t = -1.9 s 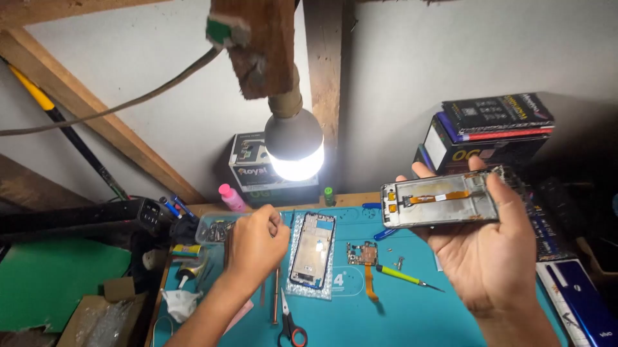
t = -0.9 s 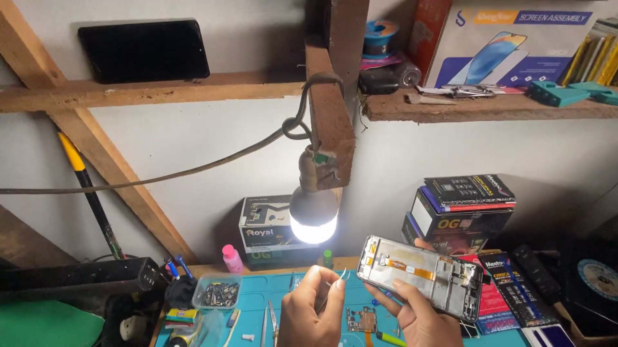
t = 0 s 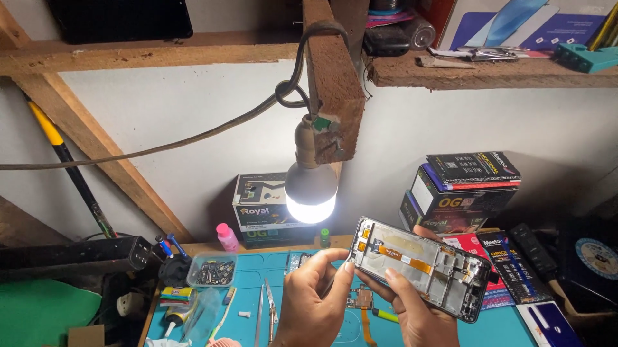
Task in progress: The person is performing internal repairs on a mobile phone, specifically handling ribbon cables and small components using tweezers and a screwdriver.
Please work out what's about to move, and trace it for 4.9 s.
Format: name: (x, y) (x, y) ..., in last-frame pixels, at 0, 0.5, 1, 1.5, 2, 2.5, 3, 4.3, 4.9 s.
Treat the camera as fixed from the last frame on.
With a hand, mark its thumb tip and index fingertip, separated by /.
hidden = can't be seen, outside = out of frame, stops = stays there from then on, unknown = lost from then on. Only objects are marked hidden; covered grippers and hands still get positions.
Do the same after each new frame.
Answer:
opened phone frame with orange ribbon cable: (420, 268) (417, 268) (420, 268) (423, 271) (425, 271) (427, 277) (426, 278) (423, 286) (428, 283)
left hand: (352, 266)/(354, 260) (350, 265)/(353, 262) (352, 265)/(355, 263) (352, 266)/(358, 270) (353, 266)/(360, 268) (356, 268)/(361, 272) (355, 267)/(358, 271) (352, 262)/(356, 258) (359, 264)/(359, 261)
right hand: (390, 270)/(417, 229) (388, 272)/(414, 229) (392, 272)/(418, 229) (393, 272)/(420, 232) (395, 273)/(424, 233) (392, 273)/(429, 245) (392, 275)/(435, 241) (386, 276)/(426, 248) (393, 278)/(438, 247)

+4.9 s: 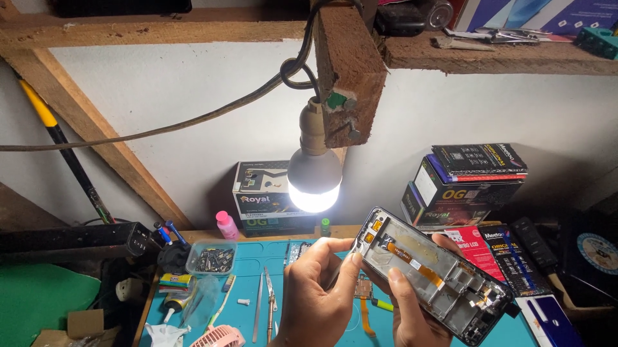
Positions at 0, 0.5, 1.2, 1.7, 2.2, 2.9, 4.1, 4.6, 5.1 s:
opened phone frame with orange ribbon cable: (431, 276) (433, 269) (433, 269) (433, 269) (434, 269) (436, 269) (424, 275) (416, 268) (413, 268)
curved metal tweezers: (346, 256) (346, 261) (347, 257) (338, 260) (341, 263) (340, 268) (322, 259) (317, 254) (320, 255)
left hand: (360, 254)/(361, 251) (360, 258)/(359, 269) (362, 259)/(359, 249) (358, 259)/(346, 255) (357, 257)/(356, 258) (361, 258)/(357, 255) (355, 249)/(353, 261) (341, 254)/(341, 277) (345, 255)/(344, 276)
right hand: (396, 269)/(442, 240) (397, 268)/(434, 230) (397, 264)/(437, 230) (398, 263)/(435, 231) (400, 259)/(432, 231) (402, 263)/(441, 230) (387, 270)/(424, 236) (382, 270)/(409, 233) (379, 275)/(406, 237)

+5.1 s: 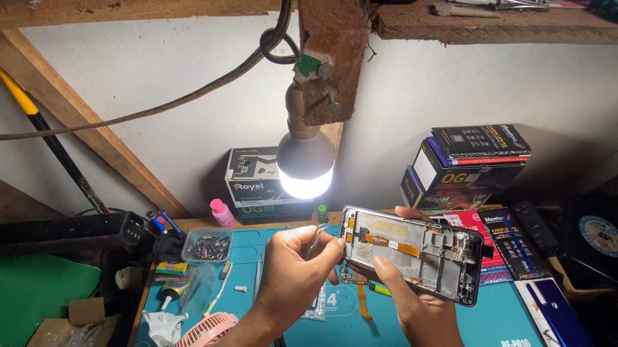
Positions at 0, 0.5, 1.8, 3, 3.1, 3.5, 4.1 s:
opened phone frame with orange ribbon cable: (410, 254) (411, 255) (416, 257) (411, 248) (408, 248) (406, 248) (414, 238)
curved metal tweezers: (314, 242) (313, 242) (336, 251) (313, 240) (314, 241) (312, 245) (310, 231)
left hand: (340, 241)/(339, 263) (334, 243)/(342, 269) (338, 242)/(341, 248) (323, 238)/(325, 252) (324, 241)/(325, 255) (326, 240)/(329, 251) (311, 240)/(327, 237)
right hand: (375, 261)/(403, 223) (377, 286)/(375, 255) (379, 260)/(411, 216) (379, 250)/(410, 209) (380, 252)/(403, 211) (376, 252)/(395, 211) (390, 247)/(402, 208)

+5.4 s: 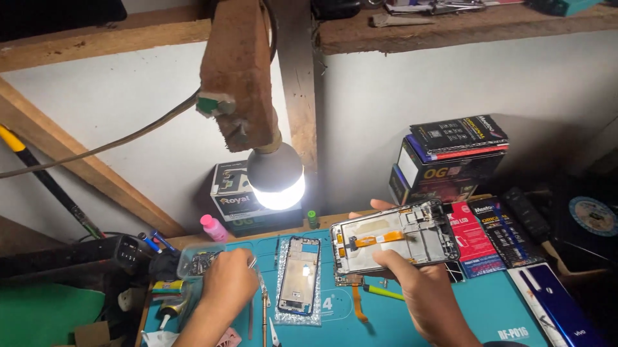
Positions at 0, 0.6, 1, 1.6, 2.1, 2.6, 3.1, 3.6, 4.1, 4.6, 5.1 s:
opened phone frame with orange ribbon cable: (391, 241) (391, 247) (380, 279) (368, 295) (372, 294) (374, 293) (379, 294) (381, 293) (381, 291) (379, 291) (350, 260)
curved metal tweezers: (252, 262) (257, 274) (263, 243) (292, 257) (297, 262) (301, 261) (302, 253) stops
left hand: (236, 277)/(244, 279) (243, 282)/(244, 282) (269, 236)/(271, 245) (319, 263)/(324, 229) (330, 270)/(333, 238) (325, 260)/(335, 244) (323, 256)/(335, 250) (314, 256)/(335, 248) (315, 254)/(312, 259) (316, 259)/(317, 261) (316, 257)/(315, 264)
right hand: (375, 251)/(375, 210) (371, 260)/(369, 222) (426, 215)/(363, 226) (378, 228)/(329, 265) (380, 228)/(323, 259) (382, 228)/(333, 272) (381, 229)/(334, 267) (382, 228)/(337, 271) (390, 222)/(333, 260) (394, 225)/(342, 261) (359, 288)/(345, 225)

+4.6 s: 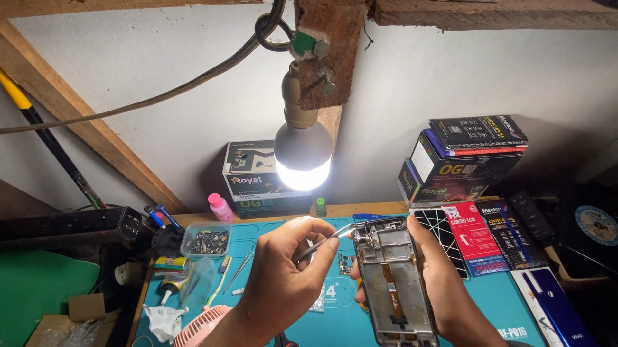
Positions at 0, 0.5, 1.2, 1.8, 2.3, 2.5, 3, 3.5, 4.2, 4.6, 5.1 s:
opened phone frame with orange ribbon cable: (392, 281) (367, 248) (356, 255) (372, 261) (381, 287) (381, 289) (384, 292) (386, 293) stops
curved metal tweezers: (323, 243) (324, 240) (311, 233) (304, 235) (311, 242) (313, 243) (326, 251) (317, 244) (315, 237) stops
left hand: (335, 243)/(336, 246) (335, 241)/(334, 249) (334, 238)/(334, 247) (329, 237)/(330, 245) (333, 244)/(340, 241) (340, 248)/(341, 242) (341, 252)/(341, 244) (340, 244)/(341, 252) (336, 246)/(335, 260) (335, 240)/(332, 256) (335, 237)/(335, 253)
right hand: (412, 217)/(355, 249) (375, 276)/(363, 212) (346, 284)/(342, 223) (395, 256)/(350, 221) (397, 224)/(341, 266) (396, 225)/(341, 267) (395, 227)/(347, 276) (396, 229)/(345, 276) (381, 232)/(330, 271) stops

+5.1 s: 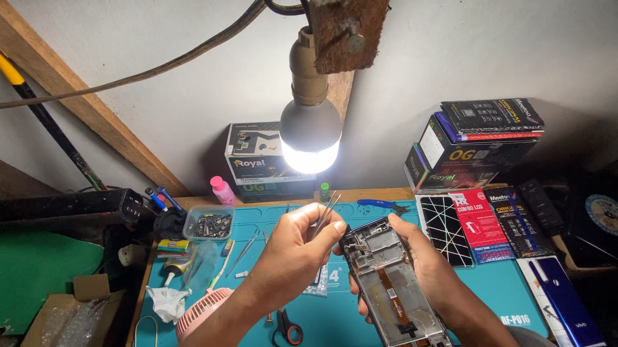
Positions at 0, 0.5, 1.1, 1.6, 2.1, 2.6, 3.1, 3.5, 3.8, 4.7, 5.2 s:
opened phone frame with orange ribbon cable: (390, 283) (391, 285) (398, 269) (403, 273) (401, 276) (400, 277) (397, 281) (394, 283) (392, 283) (395, 280) (394, 277)
curved metal tweezers: (322, 218) (321, 222) (341, 230) (340, 236) (342, 237) (339, 237) (333, 230) (336, 235) stops
left hand: (342, 222)/(342, 238) (346, 228)/(343, 243) (349, 229)/(354, 229) (347, 237)/(356, 230) (350, 236)/(357, 230) (349, 236)/(353, 232) (355, 236)/(349, 232) (352, 234)/(351, 236) (351, 234)/(348, 235) (356, 235)/(352, 231) (355, 237)/(349, 240)
right hand: (392, 215)/(339, 255) (395, 216)/(336, 250) (427, 199)/(360, 208) (425, 198)/(358, 217) (419, 198)/(352, 240) (418, 199)/(354, 232) (405, 206)/(347, 251) (400, 209)/(346, 258) (399, 209)/(345, 256) (410, 210)/(352, 259) (415, 211)/(357, 248)

